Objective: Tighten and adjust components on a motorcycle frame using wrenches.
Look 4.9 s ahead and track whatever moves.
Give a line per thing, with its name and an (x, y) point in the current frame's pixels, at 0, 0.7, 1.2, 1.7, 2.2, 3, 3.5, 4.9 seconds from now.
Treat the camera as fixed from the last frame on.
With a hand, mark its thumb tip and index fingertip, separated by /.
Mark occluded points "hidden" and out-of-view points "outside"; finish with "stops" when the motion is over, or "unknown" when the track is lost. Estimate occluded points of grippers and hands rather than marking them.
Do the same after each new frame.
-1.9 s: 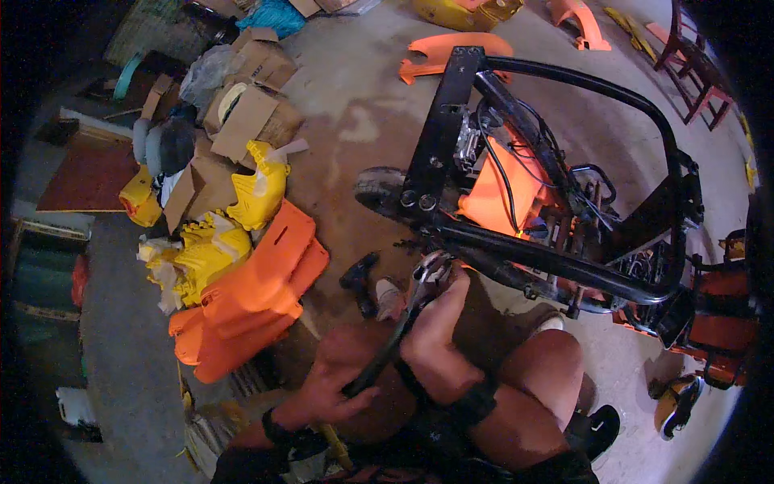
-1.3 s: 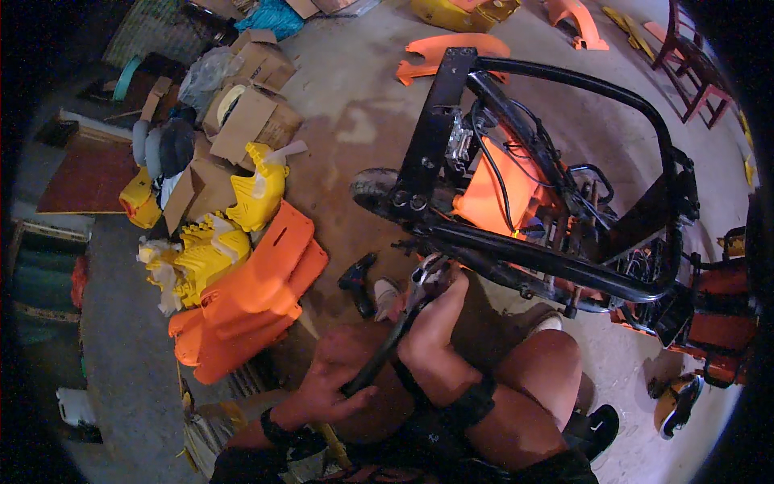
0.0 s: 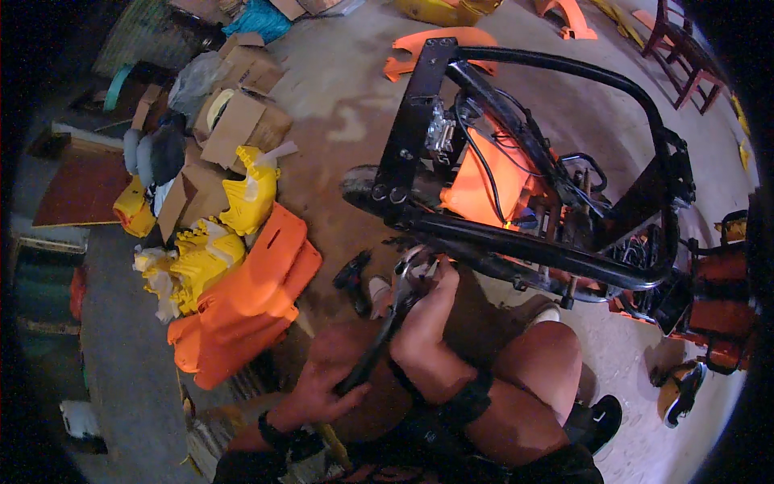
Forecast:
large adjustable wrench with black handle: (389, 328) (378, 331) (375, 324) (370, 322) (370, 322) (363, 324) (361, 322) (368, 328)
left hand: (365, 391)/(364, 365) (349, 392)/(350, 371) (351, 388)/(347, 369) (346, 389)/(343, 371) (342, 386)/(340, 369) (341, 386)/(335, 371) (338, 385)/(334, 370) (342, 391)/(342, 370)
right hand: (445, 258)/(412, 261) (431, 266)/(397, 264) (443, 259)/(413, 254) (423, 256)/(390, 257) (430, 255)/(407, 257) (424, 253)/(391, 259) (423, 250)/(394, 255) (423, 267)/(399, 262)

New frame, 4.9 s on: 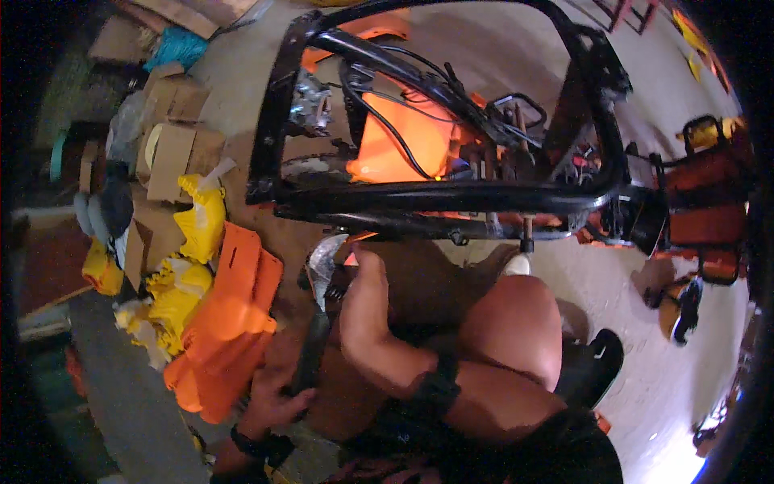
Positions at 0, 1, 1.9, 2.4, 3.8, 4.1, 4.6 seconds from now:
large adjustable wrench with black handle: (318, 324) (307, 325) (288, 334) stops
left hand: (315, 392)/(308, 372) (310, 398)/(300, 378) (288, 398)/(278, 354) (286, 406)/(273, 358) (291, 399)/(273, 357) stops
right hand: (353, 249)/(330, 250) (338, 247)/(321, 257) (308, 248)/(300, 262) stops

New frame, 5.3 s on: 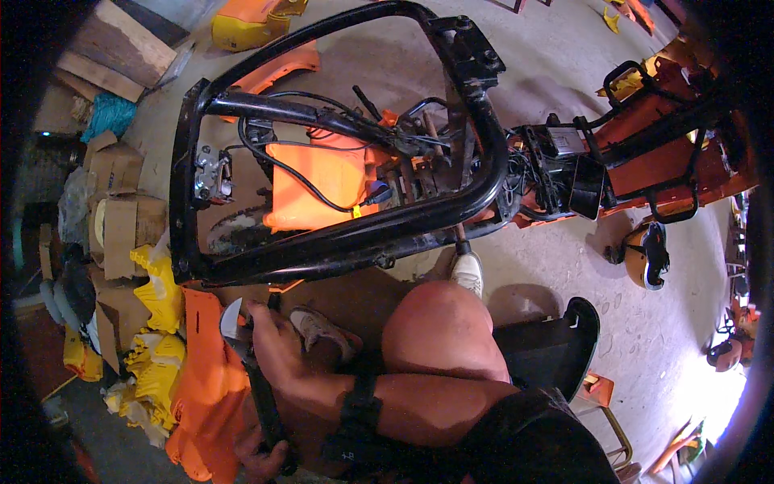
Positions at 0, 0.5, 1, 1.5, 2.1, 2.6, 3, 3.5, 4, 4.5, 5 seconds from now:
large adjustable wrench with black handle: (259, 382) (261, 380) (261, 380) (260, 382) (260, 382) (263, 381) (267, 374) (268, 374) (266, 375) (272, 371) (291, 361)
left hand: (282, 445)/(258, 416) (282, 442)/(258, 416) (282, 443)/(261, 418) (282, 443)/(262, 422) (281, 443)/(262, 423) (279, 442)/(265, 429) (292, 442)/(278, 428) (292, 440)/(280, 426) (290, 441)/(277, 426) (297, 437)/(282, 421) (306, 418)/(289, 399)
right hand: (254, 301)/(248, 316) (251, 294)/(248, 316) (248, 288)/(242, 311) (242, 296)/(243, 312) (251, 290)/(245, 321) (258, 287)/(250, 312) (271, 290)/(258, 314) (276, 292)/(263, 318) (270, 299)/(258, 320) (286, 300)/(274, 318) (292, 281)/(270, 291)

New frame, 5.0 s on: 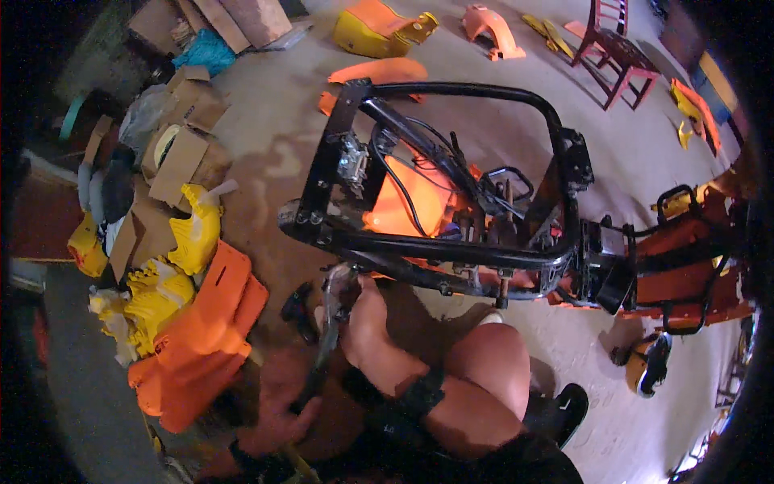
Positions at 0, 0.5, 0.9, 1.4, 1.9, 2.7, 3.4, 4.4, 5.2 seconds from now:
large adjustable wrench with black handle: (328, 342) (348, 341) (389, 327) (405, 353) (409, 354) (435, 382) (433, 382) (421, 379) (413, 368)
left hand: (317, 397)/(309, 375) (368, 399)/(371, 398) (416, 390)/(413, 385) (420, 416)/(420, 405) (418, 429)/(420, 418) (435, 430)/(436, 414) (435, 436)/(436, 421) (431, 433)/(429, 418) (437, 429)/(438, 415)
right hand: (357, 275)/(334, 276) (382, 265)/(351, 272) (389, 271)/(369, 278) (398, 287)/(366, 298) (406, 290)/(376, 303) (414, 353)/(417, 346) (428, 366)/(438, 354) (414, 357)/(430, 341) (371, 325)/(381, 305)

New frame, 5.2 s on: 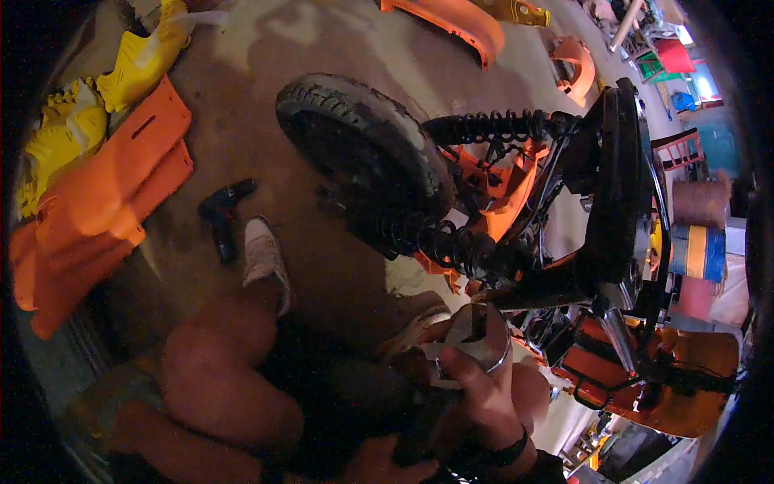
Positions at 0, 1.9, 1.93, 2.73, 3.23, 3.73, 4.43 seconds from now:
large adjustable wrench with black handle: (443, 394) (435, 353) (433, 353) (429, 353) (430, 356) (419, 381) (430, 372)
left hand: (433, 451)/(419, 429) (406, 412)/(395, 392) (405, 410)/(393, 391) (407, 408)/(394, 396) (408, 414)/(398, 396) (385, 432)/(371, 406) (407, 428)/(400, 404)
right hand: (445, 350)/(452, 319) (445, 313)/(453, 291) (445, 312)/(453, 290) (521, 298)/(470, 288) (518, 302)/(469, 296) (513, 328)/(451, 314) (524, 309)/(461, 297)

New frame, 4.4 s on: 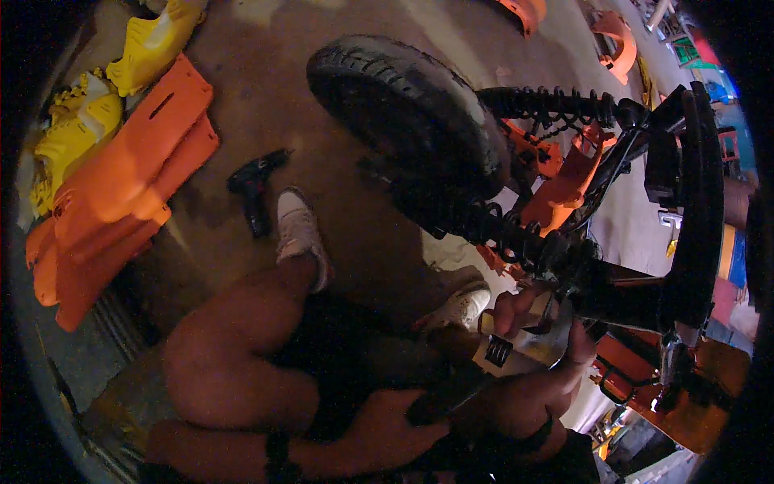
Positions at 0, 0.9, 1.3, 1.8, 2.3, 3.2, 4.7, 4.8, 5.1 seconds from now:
large adjustable wrench with black handle: (479, 370) (474, 374) (467, 357) (474, 356) (454, 367) (469, 362) (468, 352) stops
left hand: (448, 423)/(441, 396) (427, 428)/(412, 398) (417, 415)/(403, 391) (429, 403)/(422, 369) (435, 408)/(425, 382) (435, 411)/(422, 389) (428, 402)/(415, 377) (427, 401)/(415, 376) (425, 396)/(413, 376)
right hand: (585, 317)/(521, 296) (590, 331)/(511, 304) (593, 319)/(515, 294) (578, 314)/(516, 303) (531, 336)/(485, 304) (552, 338)/(505, 295) (550, 320)/(509, 293) (549, 319)/(508, 293) (545, 308)/(501, 298)

